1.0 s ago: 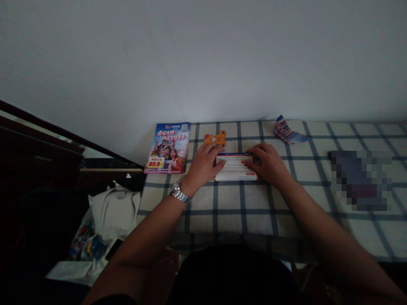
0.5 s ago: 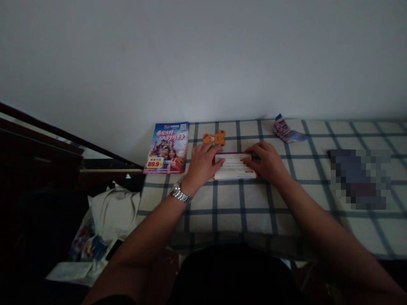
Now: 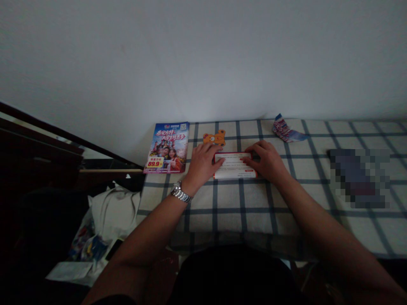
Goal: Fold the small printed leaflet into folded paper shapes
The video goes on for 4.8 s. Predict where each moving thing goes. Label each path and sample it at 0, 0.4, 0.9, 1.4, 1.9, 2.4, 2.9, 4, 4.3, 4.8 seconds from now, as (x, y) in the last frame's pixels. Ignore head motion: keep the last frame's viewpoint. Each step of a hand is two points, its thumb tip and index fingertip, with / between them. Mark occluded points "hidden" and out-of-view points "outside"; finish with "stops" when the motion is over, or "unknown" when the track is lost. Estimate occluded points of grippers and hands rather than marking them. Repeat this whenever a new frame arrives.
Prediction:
left hand: (222, 159)/(222, 150) (222, 159)/(221, 149) (222, 159)/(221, 147) (222, 159)/(221, 148) (222, 159)/(220, 150) (223, 159)/(225, 154) (226, 161)/(228, 160) (233, 170)/(236, 163) (232, 169)/(236, 163) (233, 173)/(235, 163)
right hand: (245, 158)/(246, 153) (245, 158)/(245, 153) (245, 158)/(245, 153) (245, 158)/(246, 153) (245, 158)/(246, 153) (245, 158)/(244, 152) (244, 158)/(244, 155) (244, 161)/(238, 156) (240, 173)/(235, 163) (239, 174)/(236, 162)

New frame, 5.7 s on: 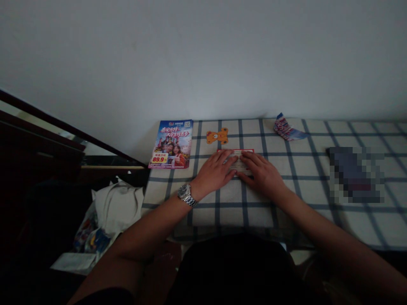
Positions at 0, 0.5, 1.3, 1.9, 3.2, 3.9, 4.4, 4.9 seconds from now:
left hand: (235, 171)/(237, 159) (234, 171)/(236, 158) (222, 174)/(232, 158) (218, 175)/(233, 168) (241, 186)/(244, 172) (240, 188)/(244, 172) (241, 187)/(245, 170) (239, 181)/(240, 170)
right hand: (238, 173)/(237, 158) (239, 173)/(238, 158) (239, 173)/(239, 158) (239, 173)/(238, 158) (245, 162)/(242, 161) (250, 147)/(250, 150) (247, 152)/(246, 152) (246, 168)/(243, 163)

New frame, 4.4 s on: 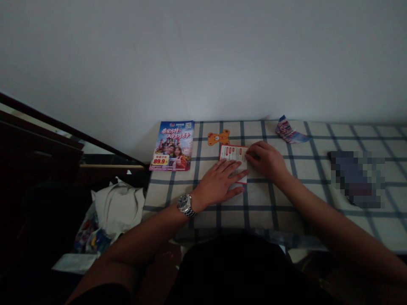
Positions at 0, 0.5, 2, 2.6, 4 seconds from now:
left hand: (243, 190)/(247, 173) (241, 184)/(242, 173) (243, 194)/(247, 179) (241, 190)/(243, 176) (241, 188)/(240, 176)
right hand: (249, 155)/(248, 155) (248, 171)/(245, 166) (250, 146)/(249, 147) (248, 164)/(247, 162) (250, 183)/(245, 179)

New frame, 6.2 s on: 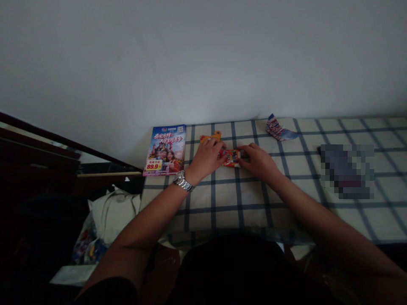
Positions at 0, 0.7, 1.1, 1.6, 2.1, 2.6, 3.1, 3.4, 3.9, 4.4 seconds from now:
red and white printed leaflet: (230, 158) (226, 161) (230, 167) (233, 172) (236, 176) (236, 179) (236, 179) (235, 177) (232, 171) (231, 170)
left hand: (225, 156)/(225, 149) (225, 158)/(226, 153) (231, 162)/(229, 158) (231, 163)/(228, 163) (233, 163)/(229, 162) (234, 164)/(231, 164) (233, 164)/(231, 165) (231, 161)/(229, 164) (227, 156)/(223, 159) (225, 157)/(223, 159)
right hand: (239, 159)/(237, 149) (238, 156)/(238, 148) (235, 154)/(236, 152) (235, 155)/(234, 154) (236, 159)/(237, 158) (236, 163)/(236, 163) (235, 163)/(236, 163) (235, 161)/(235, 159) (240, 156)/(235, 156) (241, 156)/(237, 160)

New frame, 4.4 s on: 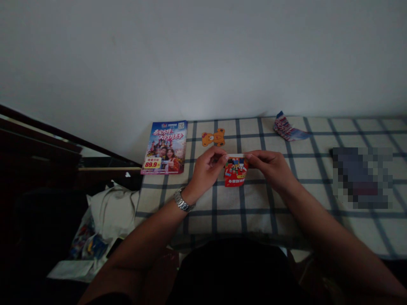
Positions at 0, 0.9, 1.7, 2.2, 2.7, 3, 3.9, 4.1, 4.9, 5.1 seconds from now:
red and white printed leaflet: (235, 171) (235, 170) (235, 170) (235, 169) (235, 169) (235, 170) (238, 175) (239, 178) stops
left hand: (229, 156)/(226, 159) (228, 157)/(226, 159) (231, 157)/(226, 159) (230, 157)/(227, 157) (230, 157)/(226, 158) (230, 157)/(226, 159) (231, 159)/(226, 160) (235, 161)/(230, 162) stops
right hand: (246, 157)/(242, 160) (248, 155)/(249, 155) (245, 156)/(244, 157) (245, 156)/(244, 158) (245, 157)/(244, 158) (246, 156)/(243, 158) (245, 157)/(243, 158) (243, 159)/(242, 160) (243, 161)/(239, 161) (245, 160)/(239, 162)

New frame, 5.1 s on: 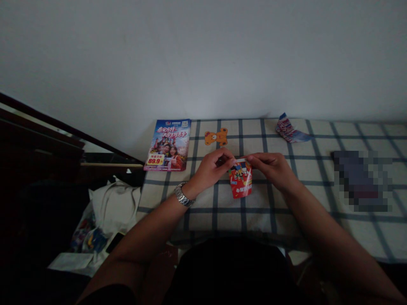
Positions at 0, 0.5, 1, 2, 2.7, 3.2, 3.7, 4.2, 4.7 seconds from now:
red and white printed leaflet: (241, 178) (241, 176) (242, 176) (242, 180) (241, 178) (240, 174) (240, 171) stops
left hand: (239, 161)/(234, 164) (237, 160)/(232, 163) (237, 159)/(231, 162) (239, 163)/(234, 166) (236, 161)/(232, 165) (235, 158)/(230, 162) (233, 156)/(229, 160) (232, 154)/(228, 157) (230, 157)/(226, 159)
right hand: (247, 160)/(241, 161) (248, 158)/(249, 159) (249, 154)/(248, 159) (242, 163)/(240, 168) (241, 165)/(241, 171) (242, 165)/(240, 171) (244, 165)/(242, 172) (245, 164)/(244, 172) (247, 167)/(244, 175)

